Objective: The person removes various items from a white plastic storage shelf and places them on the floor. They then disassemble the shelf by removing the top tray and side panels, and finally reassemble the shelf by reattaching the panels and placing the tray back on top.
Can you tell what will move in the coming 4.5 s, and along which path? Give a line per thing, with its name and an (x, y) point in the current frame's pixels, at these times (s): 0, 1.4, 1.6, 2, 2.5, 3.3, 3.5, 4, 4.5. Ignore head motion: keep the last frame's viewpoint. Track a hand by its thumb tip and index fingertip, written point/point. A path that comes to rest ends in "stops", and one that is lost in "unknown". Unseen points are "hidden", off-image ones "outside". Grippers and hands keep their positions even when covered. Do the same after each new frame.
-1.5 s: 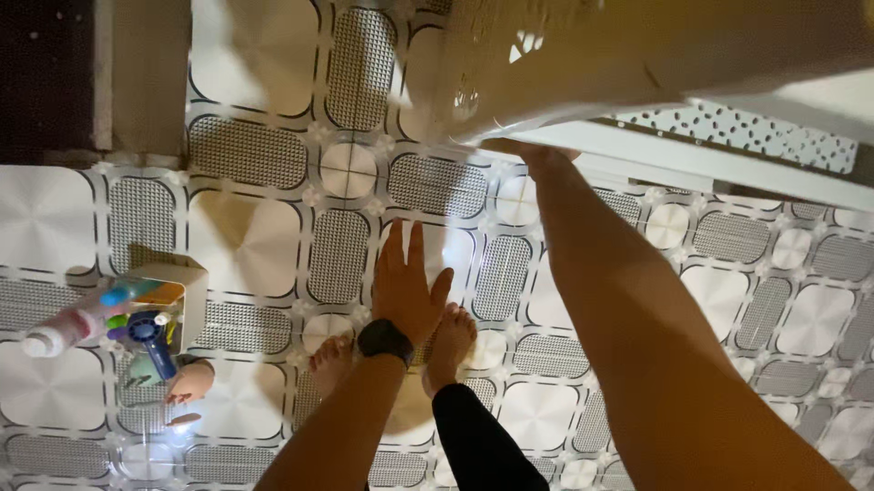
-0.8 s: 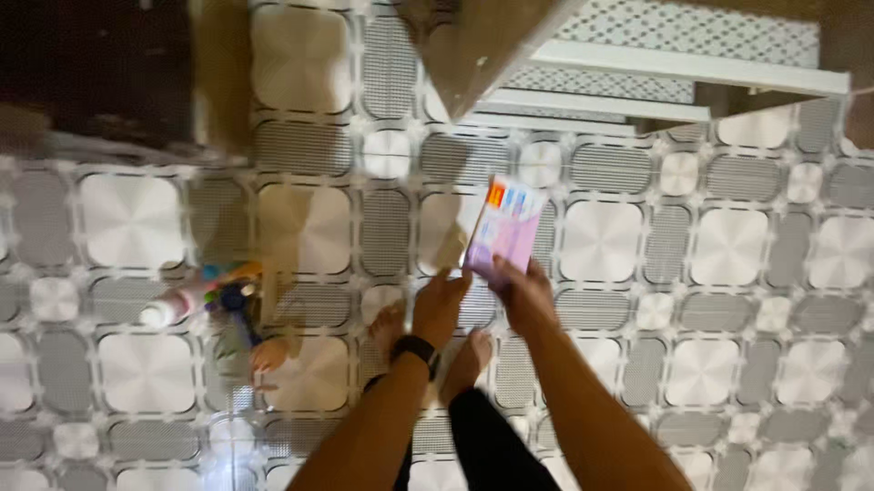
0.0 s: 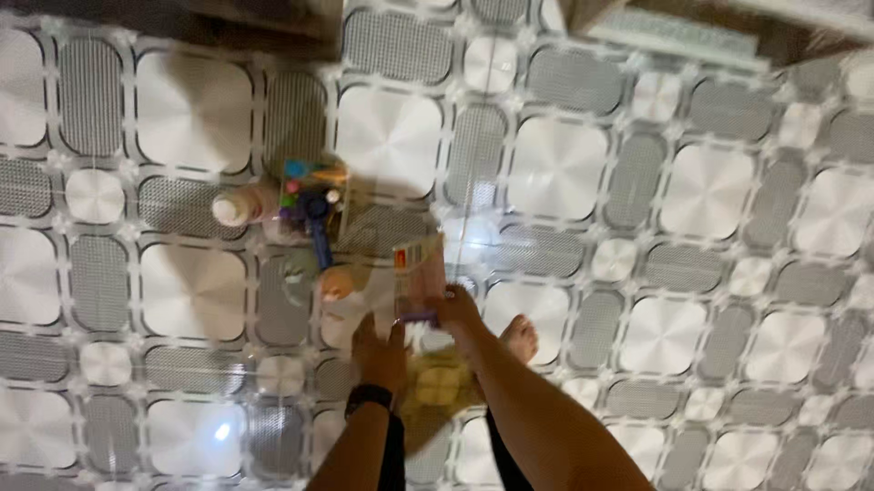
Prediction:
pink and purple wipes packet: (419, 280) (311, 288) stops
white plastic storage shelf: (669, 30) (669, 30) (669, 30) (669, 30) (669, 30) outside outside (836, 13) outside
left hand: (401, 330)/(374, 318) (405, 427)/(357, 362) (439, 436)/(386, 360) outside/(711, 472) outside outside outside outside outside
right hand: (425, 295)/(437, 283) (508, 400)/(542, 366) (608, 486)/(673, 439) outside outside (848, 327)/(826, 317) (848, 335)/(825, 328) outside/(863, 305) outside

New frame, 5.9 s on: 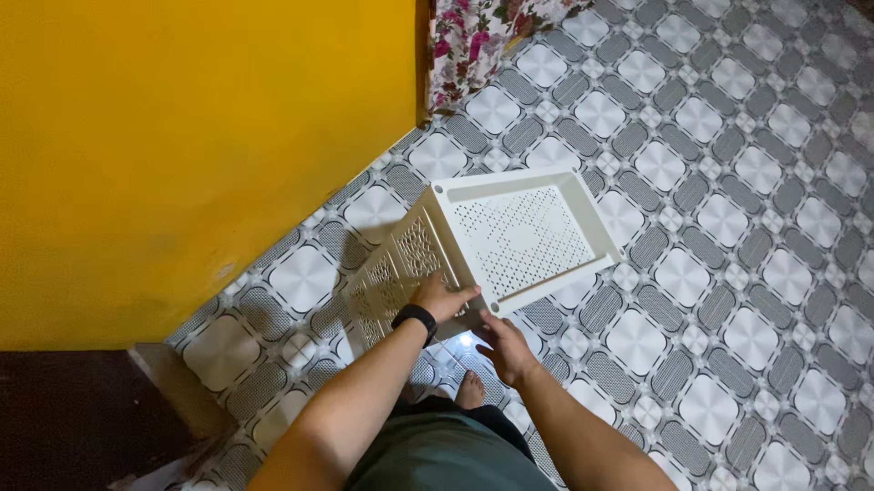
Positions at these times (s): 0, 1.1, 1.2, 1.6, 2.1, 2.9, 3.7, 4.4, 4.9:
white plastic storage shelf: (485, 256) (407, 254) (402, 262) (397, 250) (421, 229) (432, 235) (426, 234) (427, 237) (416, 227)
left hand: (482, 291)/(448, 284) (327, 314)/(310, 309) (319, 329)/(305, 325) (363, 343)/(347, 348) (407, 323)/(413, 335) (413, 349)/(443, 353) (411, 336)/(428, 332) (416, 342)/(434, 339) (396, 333)/(413, 330)
right hand: (486, 311)/(481, 319) (485, 296)/(497, 283) (475, 299)/(485, 286) (418, 335)/(438, 316) (431, 330)/(439, 348) (436, 342)/(431, 354) (420, 339)/(418, 354) (426, 344)/(420, 351) (403, 332)/(408, 352)

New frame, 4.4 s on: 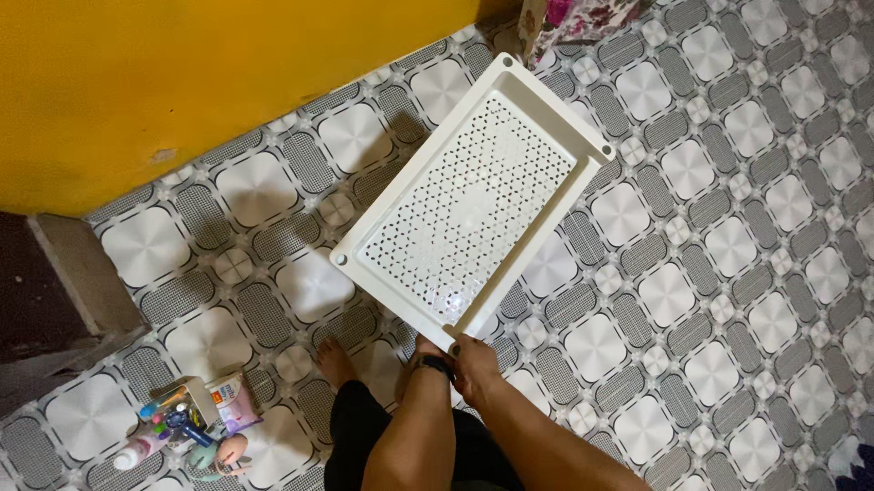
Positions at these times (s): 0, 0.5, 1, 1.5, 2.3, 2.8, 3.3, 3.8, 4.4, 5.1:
white plastic storage shelf: (472, 205) (465, 191) (465, 197) (482, 199) (499, 186) (506, 201) (496, 200) (500, 201) (506, 203) (485, 223)
left hand: (429, 314)/(449, 314) (410, 300)/(428, 300) (325, 259)/(335, 259) (362, 244)/(348, 231) (452, 313)/(440, 316) (457, 317)/(473, 336) (463, 314)/(467, 315) (465, 310)/(470, 314) (444, 294)/(450, 297) (489, 323)/(481, 327)
right hand: (456, 329)/(445, 335) (436, 315)/(438, 338) (437, 322)/(435, 340) (459, 323)/(456, 339) (498, 309)/(501, 316) (485, 319)/(469, 337) (483, 323)/(478, 342) (488, 319)/(482, 341) (491, 326)/(487, 350) (531, 338)/(527, 356)

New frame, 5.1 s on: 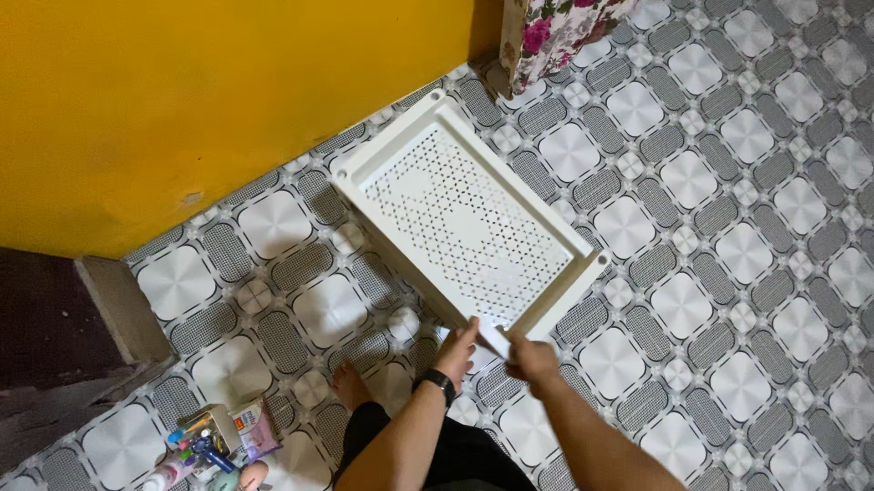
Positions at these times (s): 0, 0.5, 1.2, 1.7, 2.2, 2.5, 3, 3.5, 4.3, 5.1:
white plastic storage shelf: (467, 226) (499, 213) (497, 230) (507, 237) (504, 239) (508, 237) (509, 240) (508, 237) (514, 220) (517, 210)
left hand: (472, 320)/(469, 326) (369, 264)/(367, 248) (396, 323)/(392, 314) (404, 314)/(424, 321) (411, 310)/(427, 323) (416, 308)/(430, 320) (409, 305)/(427, 322) (374, 241)/(373, 250) (418, 263)/(397, 256) (446, 314)/(467, 322)
right hand: (513, 334)/(510, 352) (622, 285)/(633, 294) (436, 290)/(436, 307) (424, 305)/(414, 338) (427, 315)/(416, 336) (428, 313)/(416, 331) (424, 308)/(413, 333) (433, 313)/(429, 338) (496, 321)/(508, 341) (512, 325)/(509, 342)

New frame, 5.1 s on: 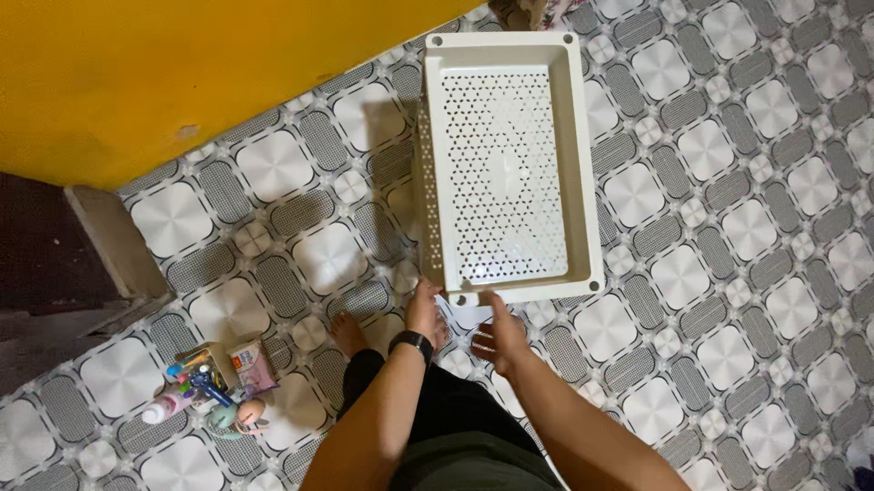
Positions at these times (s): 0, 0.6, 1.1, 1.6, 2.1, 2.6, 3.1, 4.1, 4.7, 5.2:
white plastic storage shelf: (507, 169) (499, 178) (502, 178) (478, 160) (478, 152) (468, 157) (435, 158) (463, 175) (419, 176) (410, 172)
left hand: (421, 278)/(443, 287) (447, 293)/(455, 301) (449, 286)/(456, 296) (391, 257)/(400, 264) (395, 245)/(395, 247) (382, 242)/(383, 247) (348, 242)/(333, 242) (394, 268)/(384, 262) (308, 221)/(291, 207) (277, 206)/(262, 191)
right hand: (491, 294)/(486, 310) (463, 295)/(454, 305) (464, 291)/(450, 311) (552, 279)/(543, 291) (509, 268)/(512, 282) (501, 276)/(508, 289) (432, 280)/(439, 302) (434, 292)/(439, 321) (465, 293)/(457, 285) (538, 224)/(535, 241)

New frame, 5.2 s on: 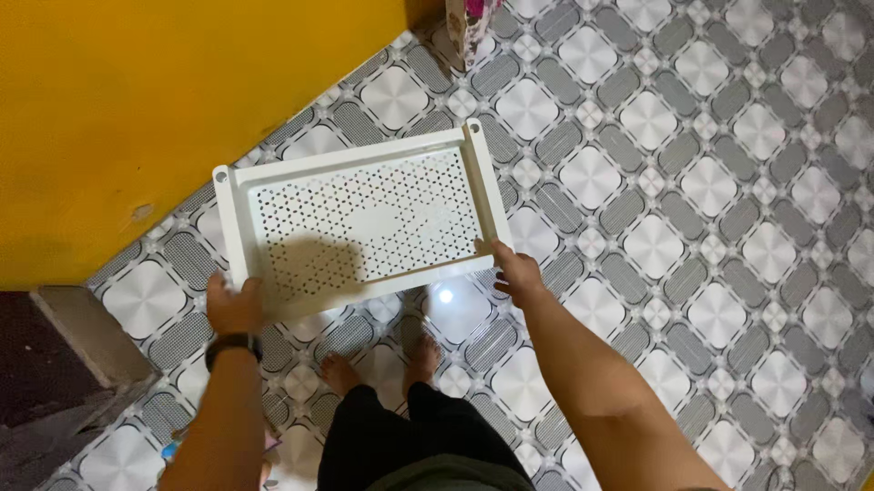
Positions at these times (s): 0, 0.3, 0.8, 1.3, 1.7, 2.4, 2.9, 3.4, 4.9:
white plastic storage shelf: (365, 221) (386, 230) (391, 239) (390, 239) (389, 242) (405, 244) (416, 246) (424, 259) (400, 251)
left hand: (247, 280)/(233, 269) (370, 329)/(365, 328) (420, 298)/(419, 296) (419, 303)/(417, 299) (417, 303)/(418, 301) (424, 303)/(418, 297) (325, 290)/(323, 286) (309, 300)/(302, 297) (293, 174)/(291, 152)
right hand: (497, 243)/(503, 258) (499, 267)/(512, 285) (495, 308)/(503, 324) (524, 227)/(528, 236) (510, 197)/(526, 203) (508, 258)/(526, 248) (517, 304)/(517, 309) (531, 316)/(533, 308) (513, 310)/(515, 306)

